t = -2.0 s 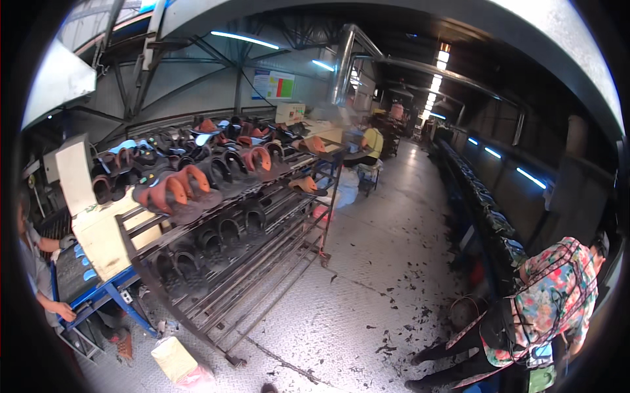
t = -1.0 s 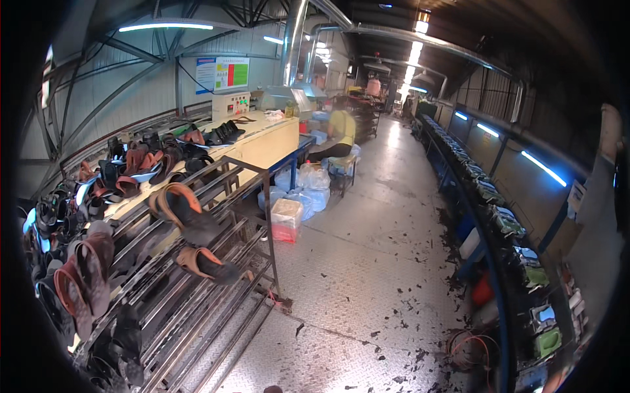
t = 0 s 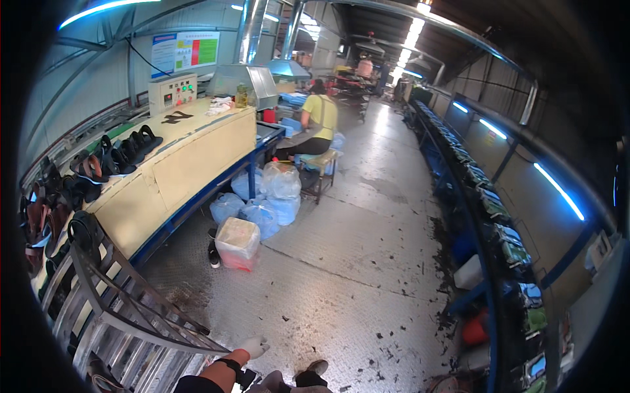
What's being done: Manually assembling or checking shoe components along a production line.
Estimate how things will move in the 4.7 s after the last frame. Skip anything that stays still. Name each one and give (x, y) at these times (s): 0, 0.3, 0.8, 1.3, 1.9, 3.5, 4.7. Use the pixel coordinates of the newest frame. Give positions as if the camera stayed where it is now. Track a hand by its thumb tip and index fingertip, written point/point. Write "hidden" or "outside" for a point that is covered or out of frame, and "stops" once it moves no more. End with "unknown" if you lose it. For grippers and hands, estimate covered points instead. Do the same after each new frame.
left hand: (268, 347)/(263, 341) (261, 346)/(256, 345) (272, 324)/(274, 324) (279, 253)/(275, 257) (286, 234)/(280, 238) (276, 188)/(272, 190) (287, 217)/(293, 217)
right hand: outside (373, 371)/(374, 370) (366, 332)/(364, 333) (361, 297)/(361, 299) (364, 259)/(363, 261) (243, 253)/(237, 256) (307, 242)/(309, 246)

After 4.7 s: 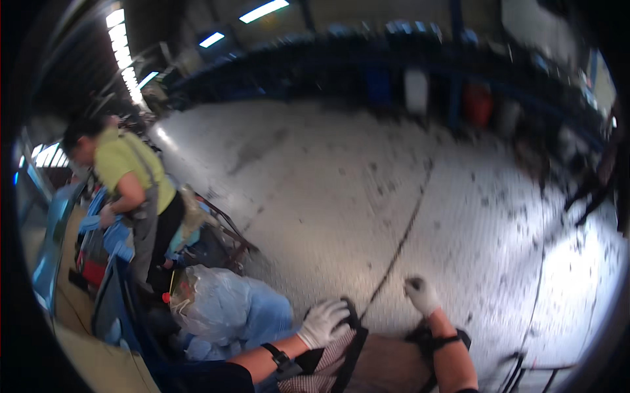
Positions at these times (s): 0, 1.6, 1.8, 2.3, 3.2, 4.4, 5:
left hand: (347, 327)/(347, 313) (302, 347)/(301, 347) (301, 330)/(301, 331) (370, 314)/(375, 303) (354, 261)/(353, 253) (369, 288)/(368, 282) (365, 290)/(362, 285)
right hand: (406, 285)/(406, 282) (422, 376)/(420, 378) (436, 364)/(433, 366) (433, 332)/(439, 317) (435, 271)/(439, 268) (423, 301)/(428, 301) (416, 296)/(424, 298)

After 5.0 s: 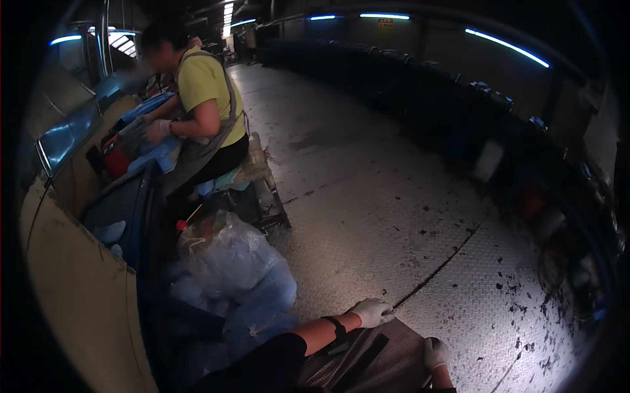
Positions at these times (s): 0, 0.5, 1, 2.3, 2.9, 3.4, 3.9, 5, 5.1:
left hand: (392, 315)/(388, 309) (380, 306)/(375, 305) (386, 317)/(382, 300) (393, 316)/(390, 308) (389, 314)/(386, 305) (392, 316)/(388, 309) (390, 316)/(388, 307) (382, 306)/(378, 301) (381, 305)/(377, 301)
right hand: (427, 338)/(429, 343) (421, 320)/(420, 326) (420, 324)/(422, 327) (438, 331)/(435, 339) (437, 330)/(433, 337) (438, 334)/(436, 336) (436, 331)/(435, 333) (426, 319)/(423, 326) (424, 318)/(422, 324)

